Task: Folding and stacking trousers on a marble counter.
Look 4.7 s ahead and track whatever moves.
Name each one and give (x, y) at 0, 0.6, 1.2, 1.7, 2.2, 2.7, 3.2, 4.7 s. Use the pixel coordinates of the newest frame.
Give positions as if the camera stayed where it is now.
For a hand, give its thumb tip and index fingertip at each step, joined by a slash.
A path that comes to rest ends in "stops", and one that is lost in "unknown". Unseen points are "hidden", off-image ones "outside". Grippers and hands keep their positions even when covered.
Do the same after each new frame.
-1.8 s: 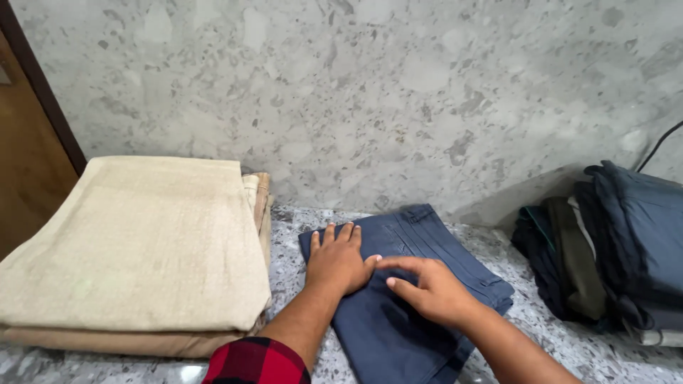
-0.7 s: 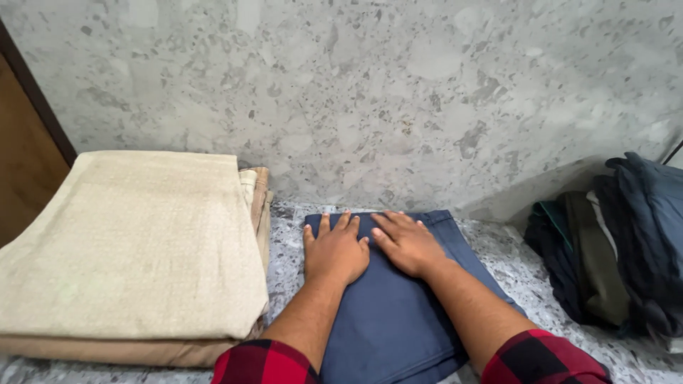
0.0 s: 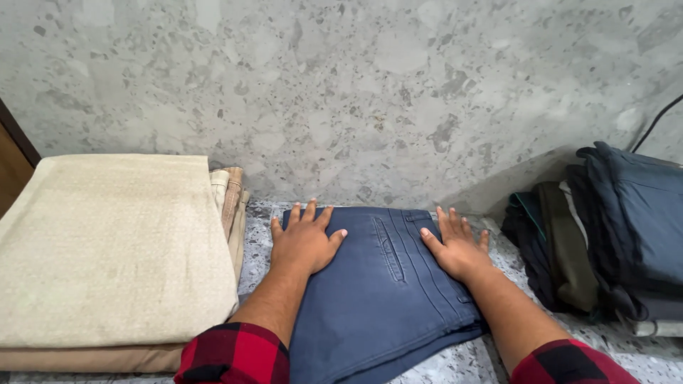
blue trousers: (374, 288) (374, 288) (374, 288) (374, 288) (374, 288) (374, 288) (374, 288) (363, 255)
left hand: (342, 232)/(329, 206) (373, 252)/(359, 228) (341, 257)/(330, 228) (356, 245)/(334, 215) (356, 215)/(317, 196) (367, 243)/(367, 216) (304, 213)/(282, 208) (406, 324)/(399, 293)
right hand: (423, 233)/(441, 208) (375, 251)/(365, 232) (380, 273)/(381, 240) (397, 268)/(405, 237) (394, 267)/(406, 236) (394, 270)/(404, 237) (411, 261)/(422, 234) (486, 226)/(473, 221)

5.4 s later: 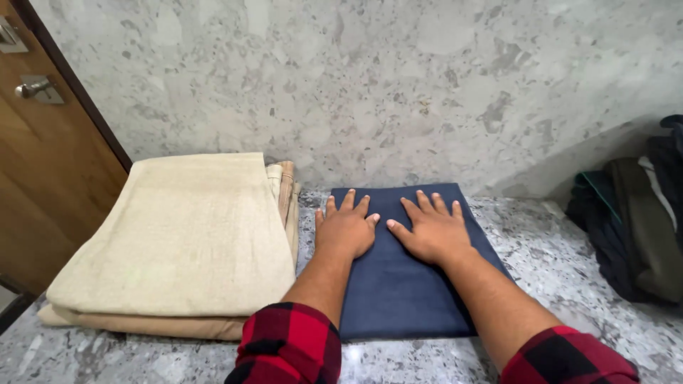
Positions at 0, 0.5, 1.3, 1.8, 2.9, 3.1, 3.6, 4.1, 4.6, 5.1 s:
left hand: (376, 215)/(366, 194) (359, 211)/(349, 192) (384, 215)/(380, 195) (382, 211)/(376, 191) (391, 213)/(380, 192) (396, 217)/(382, 192) (410, 233)/(414, 211) (376, 204)/(360, 184) (394, 345)/(379, 283) (385, 236)/(340, 202)
right hand: (391, 224)/(406, 197) (420, 238)/(435, 209) (394, 222)/(414, 197) (405, 238)/(424, 208) (416, 281)/(421, 234) (416, 230)/(434, 200) (416, 214)/(431, 196) (393, 250)/(402, 218) (402, 244)/(405, 220) (446, 245)/(482, 199)

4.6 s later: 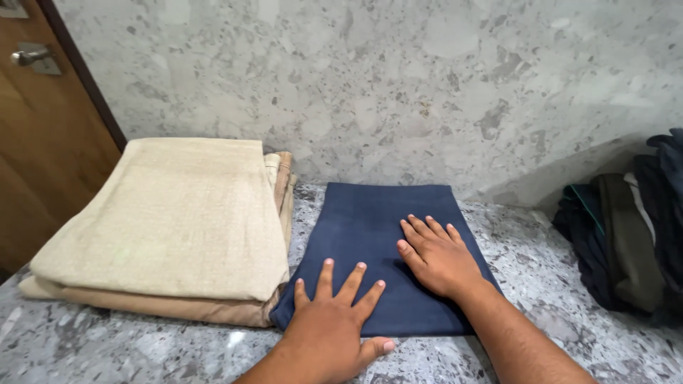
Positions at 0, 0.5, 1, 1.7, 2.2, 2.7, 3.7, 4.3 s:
blue trousers: (386, 258) (386, 258) (425, 276) (231, 212) (123, 207) (136, 210) (136, 210) (148, 198)
left hand: (393, 348)/(379, 285) (387, 239)/(343, 202) (385, 215)/(387, 228) (146, 111)/(188, 125) (133, 184)/(101, 148) (188, 200)/(206, 166) (230, 175)/(222, 145) (179, 247)/(185, 219)
right hand: (402, 247)/(406, 223) (445, 250)/(482, 206) (469, 237)/(493, 228) (368, 182)/(373, 134) (213, 204)/(209, 149) (158, 238)/(163, 177) (245, 273)/(235, 260) (277, 255)/(268, 241)

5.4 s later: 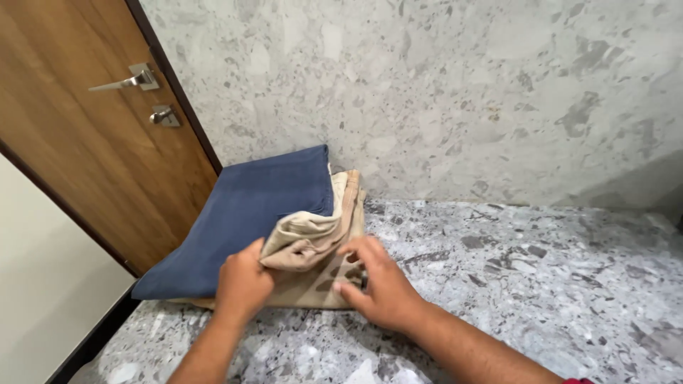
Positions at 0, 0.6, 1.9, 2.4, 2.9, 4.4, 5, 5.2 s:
dark slate-blue trousers: hidden hidden hidden hidden hidden (478, 278) (500, 281) (518, 267)
left hand: (283, 257)/(276, 246) (296, 331)/(309, 290) (290, 218)/(276, 191) (292, 227)/(278, 196) (264, 321)/(284, 256) (430, 243)/(390, 223) (507, 255)/(498, 232) (588, 313)/(595, 279)
right hand: (342, 275)/(347, 252) (311, 335)/(301, 278) unknown

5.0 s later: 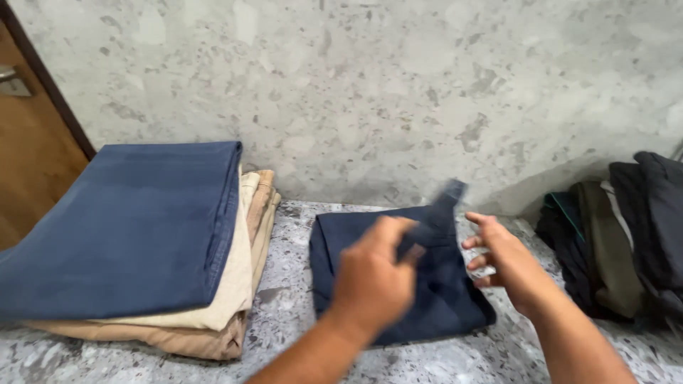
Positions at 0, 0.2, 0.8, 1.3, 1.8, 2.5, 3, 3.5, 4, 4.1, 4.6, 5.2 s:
dark slate-blue trousers: (411, 272) (427, 258) (491, 293) (497, 294) (423, 263) (353, 267) (353, 267) (353, 267) (353, 267) (353, 267) (353, 267) (346, 266)
left hand: (417, 249)/(411, 227) (479, 300)/(486, 270) (411, 294)/(429, 257) (475, 338)/(478, 304) (205, 85)/(201, 78) (264, 270)/(274, 235) (350, 376)/(372, 333) (393, 263)/(391, 254) (385, 268)/(379, 236) (385, 268)/(382, 234) (382, 274)/(385, 245) (381, 274)/(384, 244)
right hand: (477, 234)/(464, 231) (519, 222)/(475, 234) (579, 243)/(579, 242) (575, 241)/(575, 241) (599, 225)/(597, 228) (453, 256)/(454, 232) (398, 366)/(378, 292) (398, 293)/(399, 253) (394, 279)/(399, 245) (405, 277)/(409, 240) (473, 248)/(499, 239) (488, 238)/(489, 239)

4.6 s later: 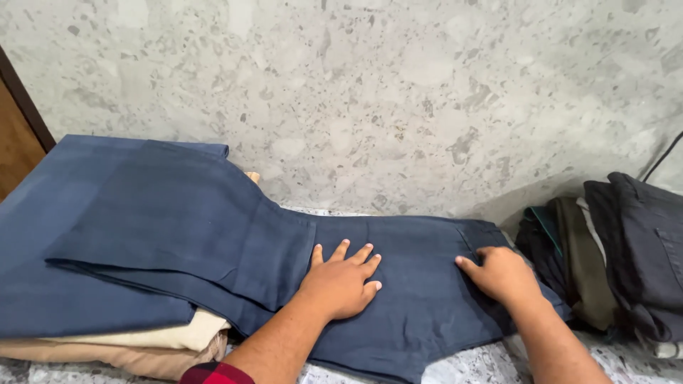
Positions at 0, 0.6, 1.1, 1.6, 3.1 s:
dark slate-blue trousers: (331, 277) (330, 276) (328, 273) (332, 270) (293, 275)
left hand: (375, 287)/(376, 257) (374, 287)/(375, 256) (378, 284)/(379, 253) (380, 283)/(379, 252) (41, 154)/(32, 113)
right hand: (457, 260)/(479, 251) (469, 250)/(468, 251) (462, 224)/(445, 235) (463, 223)/(446, 234) (457, 237)/(469, 218)

